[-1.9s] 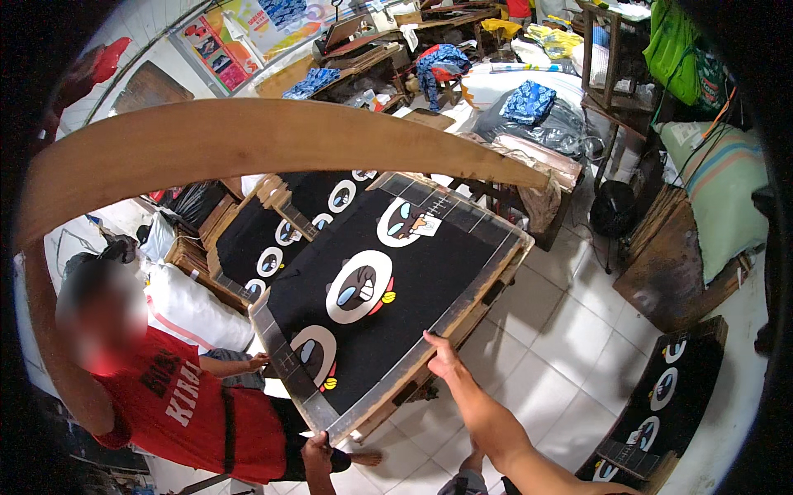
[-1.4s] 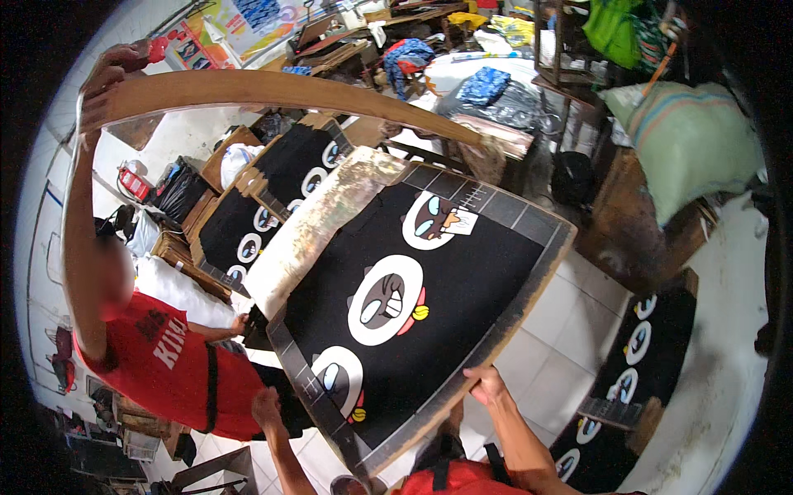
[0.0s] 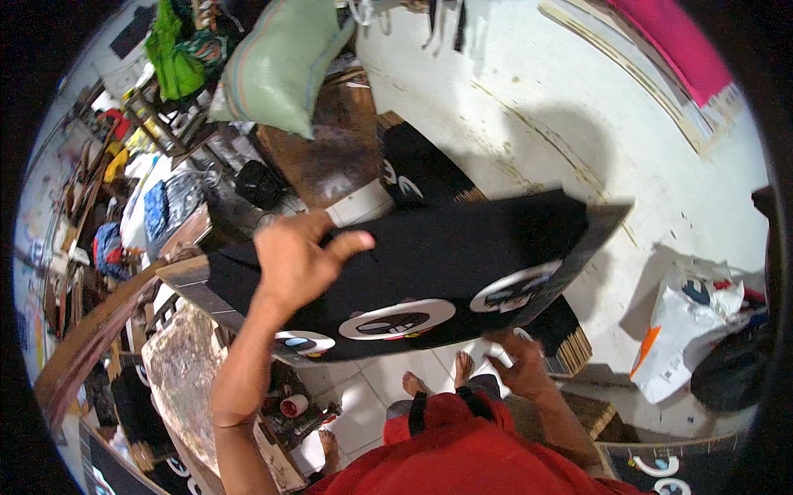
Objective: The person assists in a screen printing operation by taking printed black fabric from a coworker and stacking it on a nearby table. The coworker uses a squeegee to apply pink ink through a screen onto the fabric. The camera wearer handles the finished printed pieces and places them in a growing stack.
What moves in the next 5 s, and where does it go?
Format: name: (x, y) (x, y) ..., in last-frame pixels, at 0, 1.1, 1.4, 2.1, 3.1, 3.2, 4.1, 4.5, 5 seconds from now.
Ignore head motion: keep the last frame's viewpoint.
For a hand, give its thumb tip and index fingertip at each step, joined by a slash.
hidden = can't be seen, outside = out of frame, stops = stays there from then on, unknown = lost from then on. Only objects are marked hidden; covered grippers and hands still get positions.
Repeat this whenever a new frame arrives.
board with black cat-print fabric: (396, 309) (466, 305) (478, 297) (485, 294) stops
left hand: (370, 242)/(328, 238) (405, 421)/(394, 420) (409, 431)/(401, 435) (406, 423)/(400, 425) (405, 420)/(399, 423) (404, 421)/(398, 424) (395, 399)/(391, 401) (368, 392)/(367, 392) (346, 380)/(348, 382)
right hand: (490, 362)/(489, 341) (487, 311)/(490, 307) (499, 306)/(501, 299) (509, 300)/(511, 292) (514, 292)/(516, 290) (514, 292)/(516, 289) (505, 323)/(508, 315) (487, 355)/(492, 352) (479, 373)/(483, 374)

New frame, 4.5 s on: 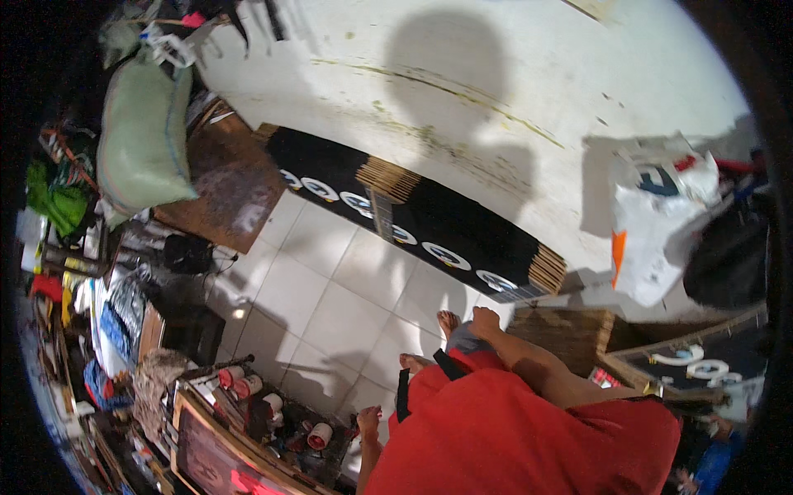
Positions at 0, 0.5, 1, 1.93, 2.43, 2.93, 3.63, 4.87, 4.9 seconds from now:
left hand: (380, 409)/(379, 408) (355, 407)/(357, 408) (388, 402)/(392, 405) unknown
right hand: (474, 322)/(477, 316) (475, 341)/(479, 339) (429, 284)/(435, 283) (413, 259)/(414, 256) (390, 261)/(395, 260) (406, 258)/(407, 255) (398, 262)/(401, 257) stops

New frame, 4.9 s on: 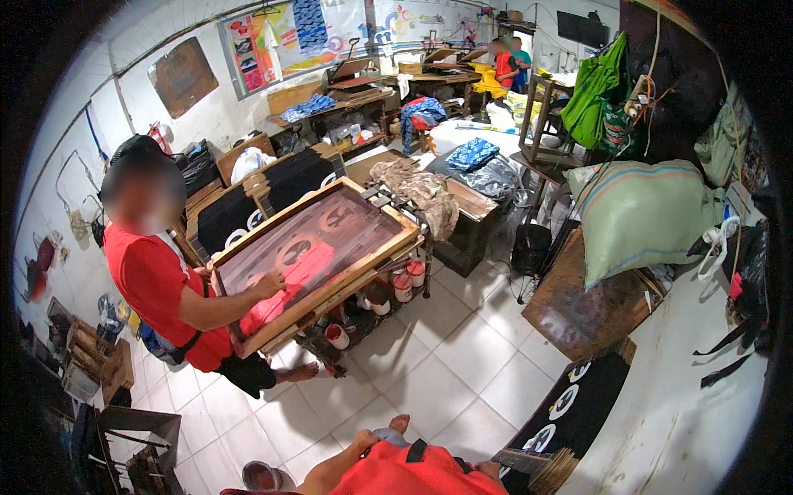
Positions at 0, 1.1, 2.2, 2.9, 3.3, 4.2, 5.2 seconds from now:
board with black cat-print fabric: hidden hidden hidden (300, 248) (348, 317) (478, 365) (458, 373)
left hand: (380, 440)/(375, 440) (303, 389)/(301, 393) (260, 370)/(258, 371) (235, 343)/(237, 345) (228, 349)/(224, 346) (478, 216)/(452, 214) (475, 360)/(478, 347)
right hand: (473, 471)/(476, 470) (436, 396)/(435, 394) (391, 359)/(390, 361) (336, 286)/(335, 284) (402, 397)/(400, 390) (435, 483)/(432, 476) (450, 412)/(456, 411)

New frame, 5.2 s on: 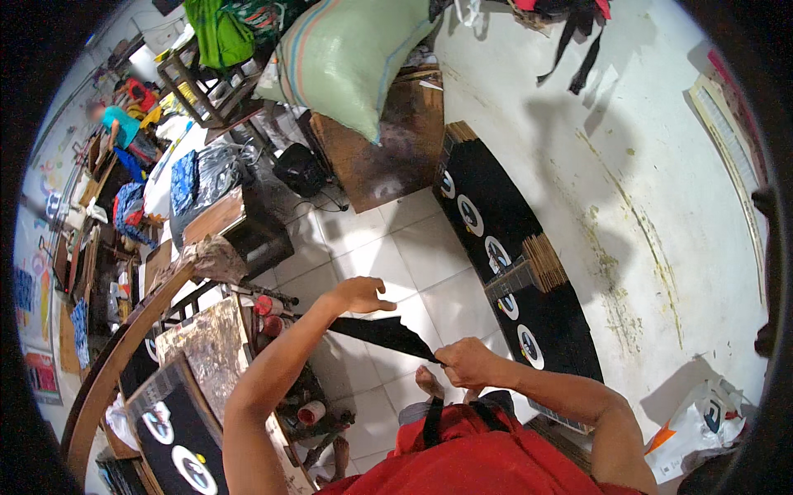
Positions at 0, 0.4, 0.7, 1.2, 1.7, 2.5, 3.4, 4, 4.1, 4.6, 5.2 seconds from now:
board with black cat-print fabric: (403, 344) (444, 379) (464, 370) (474, 326) (479, 281) (469, 218) stops
left hand: (393, 314)/(378, 299) (410, 355)/(404, 356) (436, 311)/(439, 305) (419, 329)/(424, 313) (392, 425)/(382, 416) (433, 426)/(425, 427) (427, 415)/(419, 418) (394, 375)/(388, 375) (384, 374)/(381, 376) (397, 420)/(397, 420) (441, 412)/(438, 411)
right hand: (445, 370)/(446, 362) (478, 398)/(474, 385) (492, 388)/(495, 377) (502, 336)/(508, 330) (505, 277)/(513, 274) (489, 210)/(494, 206) (486, 211)/(493, 205) (506, 327)/(514, 325) (506, 342)/(513, 343) (512, 372)/(516, 371) (535, 368)/(538, 369)

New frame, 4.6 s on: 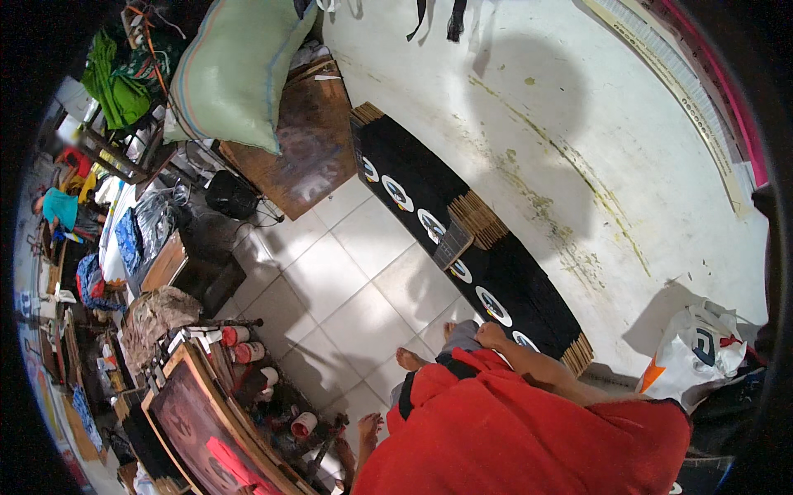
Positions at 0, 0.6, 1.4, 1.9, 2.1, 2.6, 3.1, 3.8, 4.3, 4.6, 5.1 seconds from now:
left hand: (378, 413)/(379, 413) (415, 396)/(414, 395) (431, 413)/(426, 410) (427, 404)/(424, 402) (426, 403)/(425, 402) (437, 412)/(434, 412) (424, 425)/(421, 422) (359, 434)/(361, 433) (384, 444)/(386, 441) (363, 491)/(363, 488) outside
right hand: (475, 340)/(480, 337) (500, 329)/(504, 329) (476, 312)/(478, 313) (486, 322)/(489, 323) (479, 318)/(482, 319) (484, 325)/(485, 324) (472, 321)/(471, 322) (444, 358)/(445, 358) (456, 335)/(458, 338) (397, 346)/(398, 346) (257, 447)/(261, 447)

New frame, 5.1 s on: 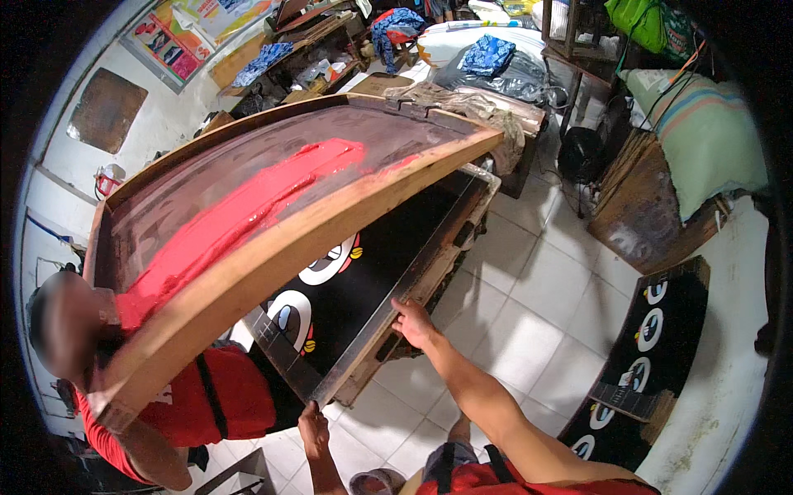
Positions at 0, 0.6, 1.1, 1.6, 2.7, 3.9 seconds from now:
board with black cat-print fabric: (335, 256) (423, 319) (613, 366) (663, 364) (603, 441) (582, 465)
left hand: (312, 403)/(313, 406) (289, 439)/(286, 436) (546, 310)/(523, 278) (726, 188)/(687, 152) (610, 475)/(632, 467) (453, 476)/(448, 465)
right hand: (396, 300)/(394, 302) (516, 409)/(514, 393) (613, 488)/(617, 467) (600, 491)/(611, 471) (582, 482)/(589, 480) (573, 490)/(576, 488)

